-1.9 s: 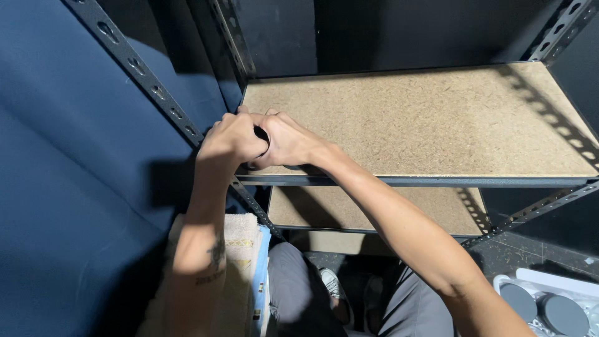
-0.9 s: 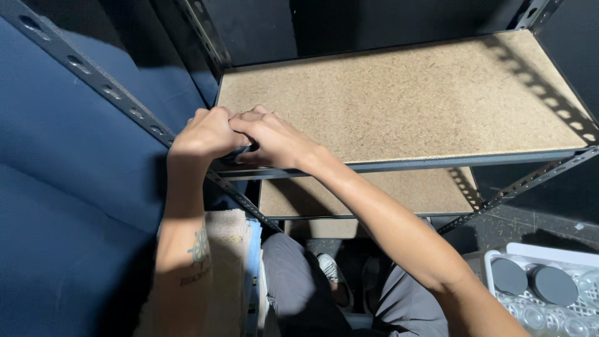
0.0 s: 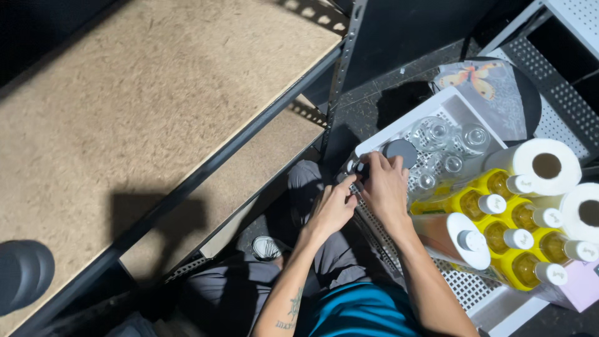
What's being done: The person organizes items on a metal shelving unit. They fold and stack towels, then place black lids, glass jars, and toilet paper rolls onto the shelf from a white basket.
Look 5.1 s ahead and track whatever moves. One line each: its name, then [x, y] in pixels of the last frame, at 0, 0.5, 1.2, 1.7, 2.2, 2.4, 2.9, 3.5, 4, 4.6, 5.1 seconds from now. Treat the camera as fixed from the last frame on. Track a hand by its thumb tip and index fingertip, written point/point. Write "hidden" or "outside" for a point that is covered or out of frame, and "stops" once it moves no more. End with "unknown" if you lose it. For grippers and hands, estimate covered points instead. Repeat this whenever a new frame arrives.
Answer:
black round lid: [361, 170] [366, 167] [310, 199] outside outside outside outside stops
black round lid: [402, 153] [402, 153] [402, 153] [402, 153] [402, 153] [402, 153] [402, 153] [388, 155] [383, 157] [322, 184] outside
left hand: [353, 202]/[357, 184] [352, 195]/[360, 176] [313, 207]/[303, 191] [94, 306]/[66, 284] [82, 291]/[22, 285] [83, 291]/[19, 287] [220, 249]/[225, 233] [372, 195]/[373, 163] [382, 171]/[387, 157] [316, 208]/[316, 191] outside
right hand: [368, 187]/[366, 169] [369, 186]/[374, 164] [324, 198]/[325, 179] [98, 336]/[58, 298] [31, 302]/outside [36, 299]/outside [245, 236]/[244, 238] [374, 174]/[382, 152] [384, 176]/[380, 155] [327, 218]/[325, 199] outside

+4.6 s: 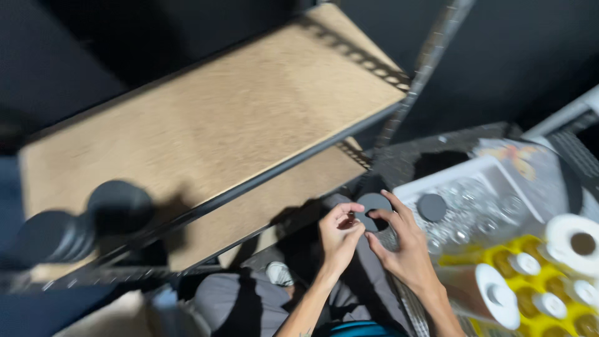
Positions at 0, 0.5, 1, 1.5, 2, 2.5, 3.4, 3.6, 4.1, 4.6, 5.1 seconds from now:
black round lid: [373, 211] [91, 222] [44, 218] [58, 215] [53, 219] [53, 219] [53, 219] [53, 219] [53, 219] [53, 219] hidden
black round lid: [431, 207] [431, 207] [431, 207] [431, 207] [431, 207] [431, 207] [430, 213] [426, 216] [378, 210] [165, 179] [105, 183]
left hand: [360, 233]/[364, 218] [136, 228]/[100, 193] [76, 221]/[76, 197] [75, 222]/[68, 194] [308, 241]/[315, 203] [414, 241]/[439, 226] [426, 234]/[437, 218] [414, 233]/[430, 220] [363, 238]/[378, 200] [196, 204]/[165, 162] [140, 204]/[114, 165]
right hand: [371, 241]/[374, 223] [118, 260]/[112, 224] [77, 246]/[65, 211] [83, 241]/[77, 207] [324, 207]/[322, 209] [419, 258]/[420, 251] [422, 258]/[418, 253] [422, 261]/[419, 255] [368, 235]/[378, 221] [180, 213]/[178, 188] [122, 220]/[111, 185]

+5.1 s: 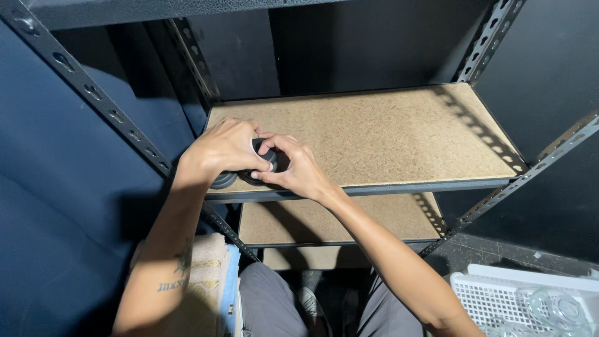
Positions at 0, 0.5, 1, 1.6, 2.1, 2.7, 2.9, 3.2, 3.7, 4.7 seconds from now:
black round lid: [261, 153] [265, 152] [267, 154] [268, 154] [251, 160] stops
small round glass jar: hidden hidden hidden hidden hidden outside outside outside [502, 331] [367, 183]
left hand: [271, 176]/[261, 145] [281, 181]/[269, 147] [274, 185]/[270, 141] [274, 188]/[273, 147] [392, 304]/[414, 276] outside outside outside outside/[505, 334] [370, 210]/[364, 175]
right hand: [257, 181]/[263, 155] [266, 193]/[269, 139] [265, 191]/[270, 141] [266, 193]/[271, 142] [380, 282]/[378, 276] outside outside outside outside [362, 212]/[387, 184]

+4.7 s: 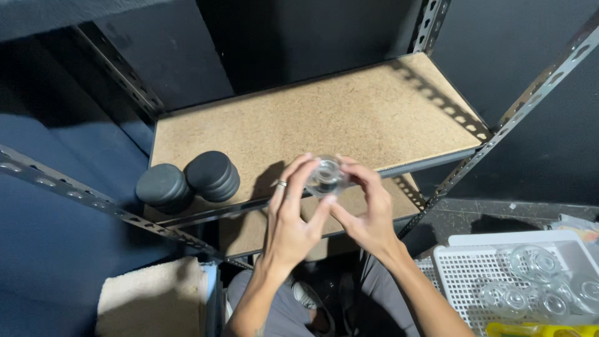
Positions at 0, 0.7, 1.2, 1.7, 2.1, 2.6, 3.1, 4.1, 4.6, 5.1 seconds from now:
small round glass jar: [324, 176] [216, 127] [247, 131] [250, 132] [250, 139] stops
small round glass jar: [503, 299] [503, 299] [503, 299] [503, 299] [503, 299] [503, 299] [480, 283] [293, 121] [289, 122] [290, 129]
left hand: [332, 202]/[318, 169] [202, 127]/[209, 122] [228, 133]/[240, 129] [234, 132]/[244, 127] [373, 249]/[387, 241] [452, 295]/[471, 281] [451, 293]/[472, 271] [311, 174]/[282, 135] [313, 175]/[290, 138] [313, 184]/[297, 146]
right hand: [327, 204]/[345, 172] [217, 145]/[210, 114] [252, 151]/[245, 120] [258, 153]/[249, 117] [391, 231]/[388, 228] [455, 301]/[478, 278] [454, 293]/[490, 280] [287, 149]/[292, 110] [288, 148]/[286, 112] [312, 152]/[304, 114]

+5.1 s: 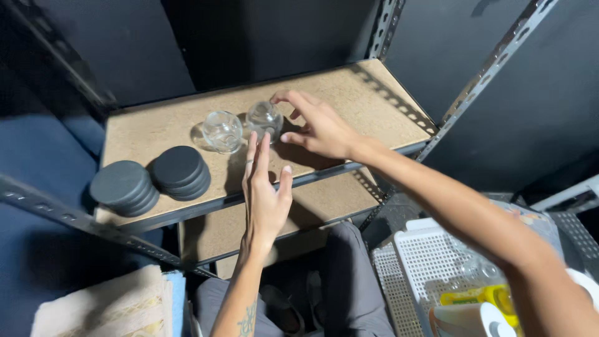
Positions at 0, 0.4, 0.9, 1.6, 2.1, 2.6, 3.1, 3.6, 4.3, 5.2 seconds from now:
small round glass jar: [484, 276] [484, 279] [483, 283] [443, 257] [353, 156] [310, 112] [300, 116] [298, 121] [303, 117] [314, 113]
left hand: [288, 176]/[271, 140] [405, 272]/[425, 269] [443, 314]/[457, 297] [438, 280]/[437, 251] [352, 184]/[337, 154] [311, 166]/[305, 130] [275, 147]/[280, 117] [231, 149]/[251, 117] [237, 146]/[257, 116] [283, 158]/[304, 123]
right hand: [285, 146]/[278, 109] [448, 251]/[451, 245] [492, 299]/[488, 294] [456, 284]/[431, 259] [358, 194]/[341, 142] [303, 148]/[299, 107] [297, 134]/[287, 88] [300, 135]/[265, 114] [305, 131]/[271, 109] [331, 137]/[309, 125]

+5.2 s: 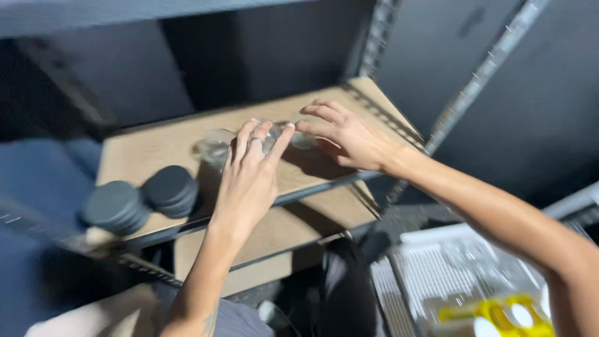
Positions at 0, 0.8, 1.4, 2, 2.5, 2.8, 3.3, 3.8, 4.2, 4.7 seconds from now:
large round glass jar: [465, 255] [481, 258] [445, 243] [265, 171] [255, 171] [252, 172] [242, 176] stops
large round glass jar: [509, 269] [509, 269] [509, 269] [509, 269] [509, 269] [509, 269] [509, 269] [504, 272] [452, 268] [391, 194]
left hand: [276, 173]/[295, 140] [464, 289]/[468, 262] [428, 271]/[429, 243] [266, 205]/[244, 170] [256, 201]/[235, 169] [255, 205]/[232, 177] [415, 279]/[429, 280] [451, 305]/[469, 289] [441, 296]/[436, 260] [378, 229]/[355, 199]
right hand: [323, 153]/[301, 141] [486, 287]/[479, 250] [455, 278]/[433, 226] [276, 199]/[277, 153] [260, 194]/[260, 152] [269, 195]/[271, 156] [455, 253]/[452, 246] [508, 297]/[497, 263] [451, 295]/[435, 269] [389, 240]/[380, 182]

